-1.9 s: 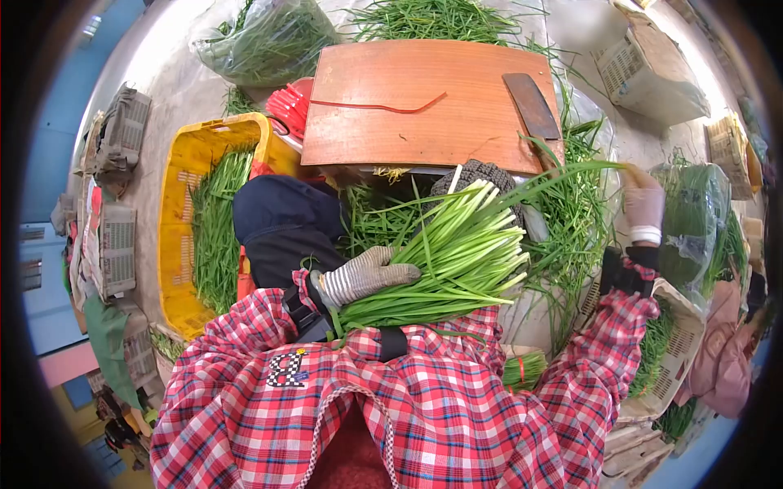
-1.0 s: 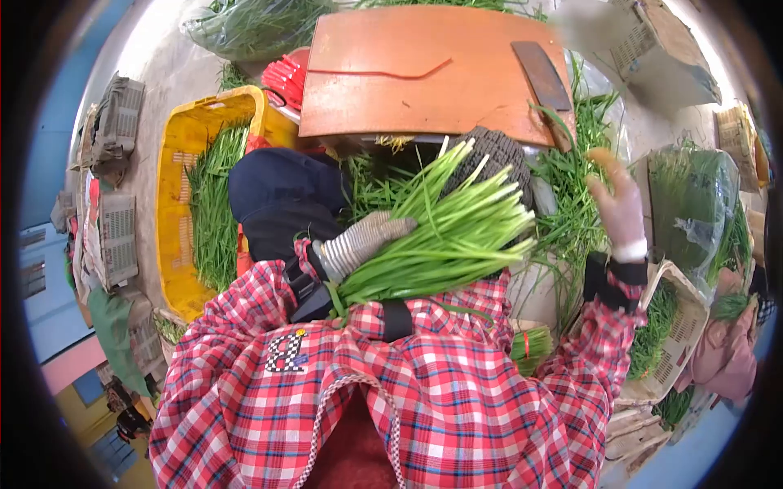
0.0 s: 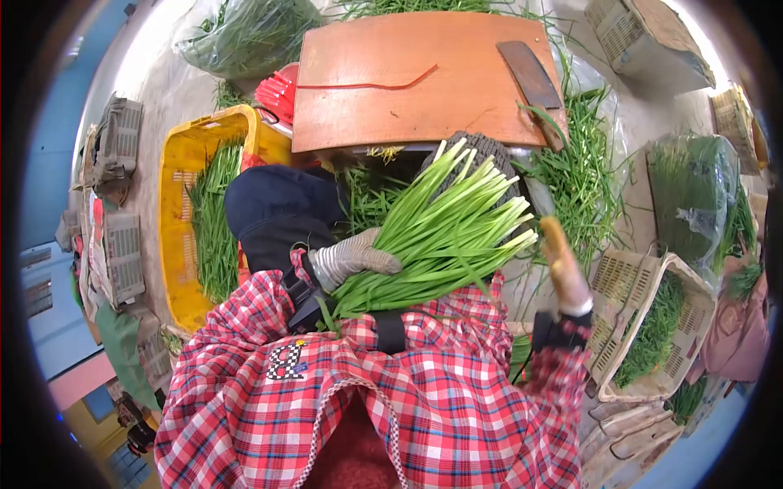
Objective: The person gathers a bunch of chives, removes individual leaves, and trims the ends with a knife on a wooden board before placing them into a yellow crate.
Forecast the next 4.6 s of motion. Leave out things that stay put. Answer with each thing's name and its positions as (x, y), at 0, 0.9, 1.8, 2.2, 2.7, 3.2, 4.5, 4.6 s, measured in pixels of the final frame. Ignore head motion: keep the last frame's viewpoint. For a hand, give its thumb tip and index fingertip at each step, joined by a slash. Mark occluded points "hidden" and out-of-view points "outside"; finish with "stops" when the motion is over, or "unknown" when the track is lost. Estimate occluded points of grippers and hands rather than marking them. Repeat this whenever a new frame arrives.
bunch of green chives: (431, 238) (360, 232) (596, 55) (581, 56) (284, 97) (214, 115) outside outside
left hand: (399, 271)/(420, 238) (363, 254)/(328, 153) (372, 155)/(384, 136) (407, 254)/(478, 231) (303, 121)/(333, 101) (192, 124)/(231, 83) (443, 79)/(433, 40) (437, 73)/(423, 30)
right hand: (556, 266)/(550, 217) (385, 161)/(401, 83) unknown

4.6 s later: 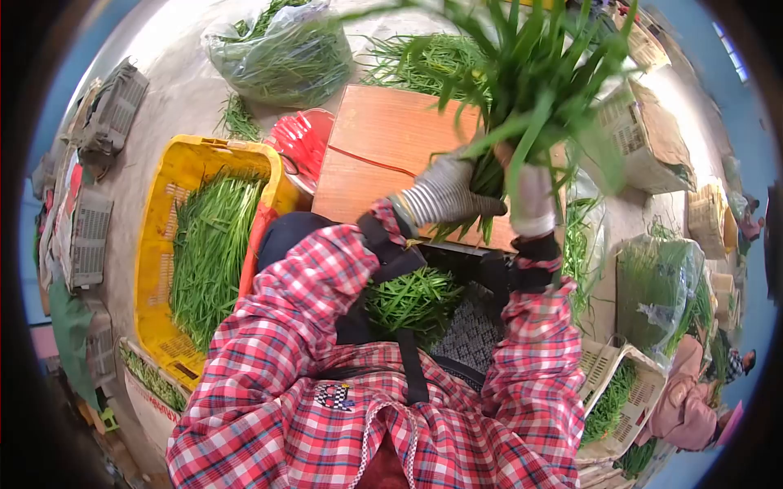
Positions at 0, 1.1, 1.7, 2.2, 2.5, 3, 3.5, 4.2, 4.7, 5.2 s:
bunch of green chives: (520, 116) (348, 109) (395, 149) (408, 155) (402, 160) (393, 148) stops
bunch of green chives: hidden hidden hidden hidden hidden hidden (225, 272) (239, 254) (253, 251) (224, 268)
thin red tie strip: (384, 166) (401, 172) (409, 200) (337, 192) stops
left hand: (494, 204)/(488, 152) (331, 96)/(365, 89) (399, 157)/(402, 157) (412, 166)/(386, 142) (372, 156)/(348, 141) (214, 249)/(212, 227) (223, 263)/(212, 249) (251, 242)/(236, 220) (265, 263)/(254, 224) (215, 287)/(214, 260)
right hand: (497, 145)/(495, 131) (405, 196)/(409, 174) (418, 206)/(413, 188) (425, 202)/(426, 179) (438, 199)/(434, 174) (478, 196)/(466, 183) (242, 281)/(222, 269) (236, 276)/(223, 267) (235, 274)/(223, 265) (214, 253)/(209, 221)

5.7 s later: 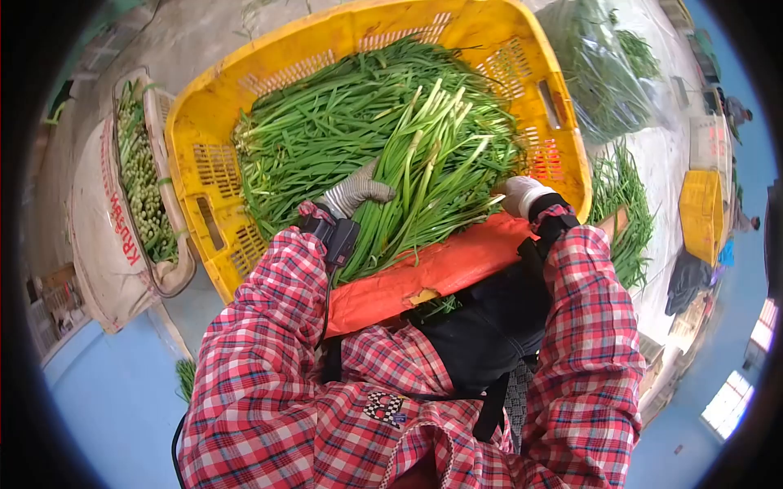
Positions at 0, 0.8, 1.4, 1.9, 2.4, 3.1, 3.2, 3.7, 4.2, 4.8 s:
bunch of green chives: (410, 183) (406, 181) (409, 178) (441, 194) (551, 323) (546, 335) (547, 337) (551, 347) (545, 321) (535, 303)
left hand: (392, 195)/(401, 160) (387, 192)/(397, 162) (383, 193)/(394, 166) (389, 228)/(431, 199) (531, 348)/(569, 280) (537, 363)/(573, 293) (538, 363)/(574, 293) (549, 352)/(565, 285) (522, 342)/(557, 279) (518, 325)/(537, 263)
right hand: (503, 206)/(491, 197) (512, 199)/(501, 191) (501, 201)/(500, 201) (566, 246)/(557, 224) (580, 368)/(586, 347) (582, 326)/(588, 314) (582, 324)/(588, 314) (611, 339)/(611, 336) (544, 357)/(544, 336) (572, 333)/(572, 324)

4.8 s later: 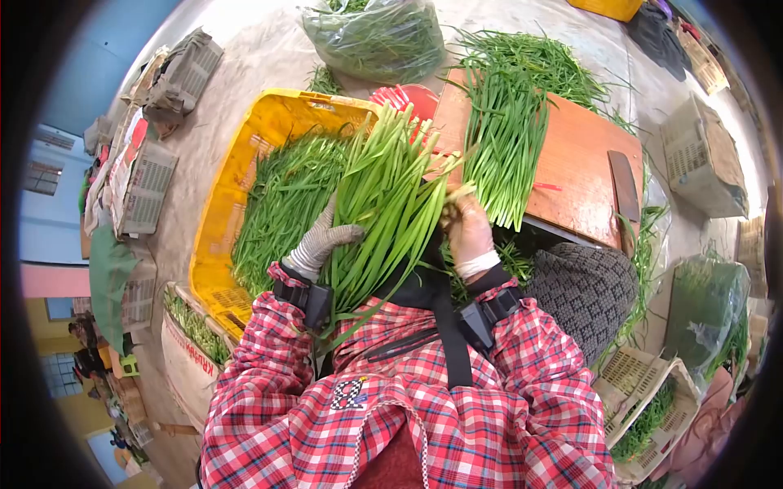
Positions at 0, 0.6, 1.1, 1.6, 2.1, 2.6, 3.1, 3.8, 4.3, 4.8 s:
bunch of green chives: (379, 208) (420, 231) (412, 255) (416, 245) (400, 265) (484, 297) (537, 301) (608, 171) (607, 172) (577, 184)
cleaver knife: (624, 194) (624, 194) (624, 194) (624, 194) (624, 194) (624, 194) (624, 194) (636, 203) (681, 265) (663, 238)
left hand: (359, 233)/(350, 186) (398, 271)/(395, 208) (423, 313)/(442, 260) (456, 249)/(429, 174) (494, 290)/(504, 248) (521, 261)/(529, 195) (533, 346)/(546, 328) (606, 202)/(606, 177) (620, 200)/(641, 183) (591, 206)/(617, 190)
right hand: (457, 190)/(446, 184) (493, 201)/(469, 168) (490, 197)/(488, 155) (492, 213)/(494, 162) (521, 225)/(530, 182) (606, 240)/(612, 170) (595, 238)/(611, 201) (620, 240)/(639, 227) (652, 294)/(658, 288) (641, 291)/(657, 273)

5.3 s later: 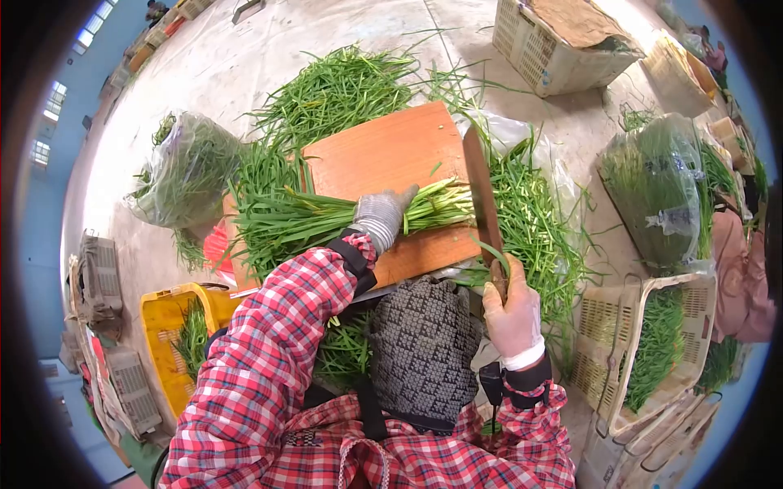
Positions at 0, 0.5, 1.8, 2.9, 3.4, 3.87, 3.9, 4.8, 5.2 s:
bunch of green chives: (352, 216) (352, 214) (357, 213) (358, 224) (342, 216) (250, 304) (251, 316) (294, 460) outside
cleaver knife: (483, 202) (464, 209) (477, 208) (473, 223) (485, 183) (445, 195) (445, 204) hidden hidden
left hand: (393, 223)/(411, 189) (391, 222)/(411, 187) (388, 230)/(407, 189) (397, 208)/(413, 187) (383, 210)/(396, 174) (289, 316)/(273, 241) (291, 327)/(275, 260) (329, 467)/(262, 437) outside
right hand: (486, 289)/(503, 256) (473, 279)/(486, 259) (487, 255)/(498, 247) (486, 297)/(496, 274) (488, 238)/(502, 220) (458, 264)/(462, 230) (454, 267)/(465, 226) outside/(262, 455) unknown

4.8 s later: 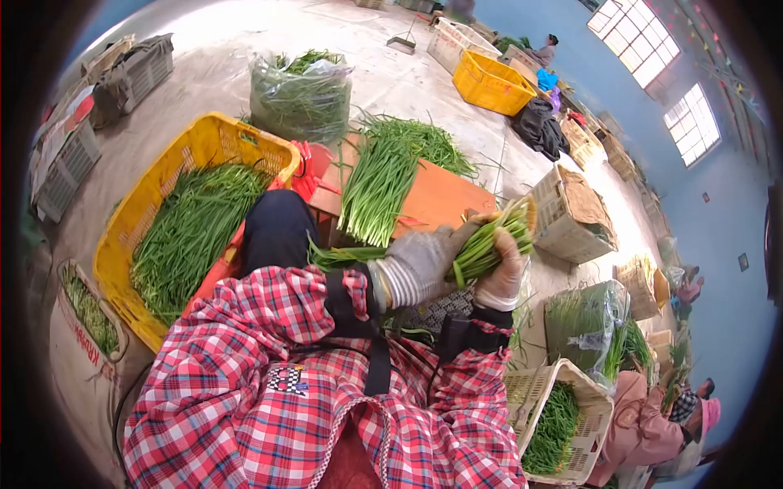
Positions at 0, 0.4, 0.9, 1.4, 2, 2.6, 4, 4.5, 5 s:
bunch of green chives: (447, 257) (482, 242) (447, 248) (421, 181) (401, 214) (397, 225) (466, 181) (434, 180) (462, 178)
left hand: (458, 278)/(471, 217) (426, 223)/(437, 274) (435, 204)/(462, 236) (414, 161)/(448, 176) (392, 191)/(425, 198) (386, 198)/(416, 202) (445, 230)/(445, 174) (442, 216)/(437, 126) (453, 218)/(461, 152)
right hand: (500, 233)/(521, 201) (570, 216)/(607, 180) (338, 341)/(304, 337) (375, 315)/(357, 278) (455, 153)/(454, 147) (440, 190)/(442, 179) (426, 192)/(441, 168) (423, 167)/(429, 151) (463, 140)/(465, 136)

